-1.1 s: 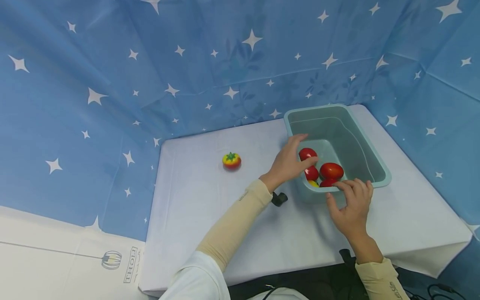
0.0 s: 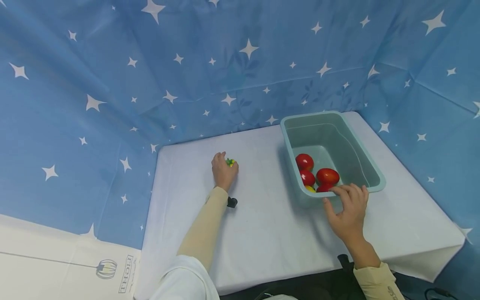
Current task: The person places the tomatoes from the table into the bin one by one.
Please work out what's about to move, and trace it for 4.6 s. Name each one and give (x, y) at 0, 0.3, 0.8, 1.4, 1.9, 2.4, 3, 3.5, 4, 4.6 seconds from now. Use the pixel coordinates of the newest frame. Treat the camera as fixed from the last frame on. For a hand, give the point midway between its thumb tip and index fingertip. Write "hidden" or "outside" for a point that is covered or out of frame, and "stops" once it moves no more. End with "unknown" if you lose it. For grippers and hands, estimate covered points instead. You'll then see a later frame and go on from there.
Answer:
yellow-red tomato with green stem: (230, 165) (231, 166) (233, 166) (234, 159) (254, 149) (277, 142) (305, 151) (320, 161) (322, 158) (325, 153)
left hand: (234, 157) (234, 161) (236, 163) (238, 156) (259, 146) (283, 139) (311, 148) (327, 160) (331, 156) (325, 158)

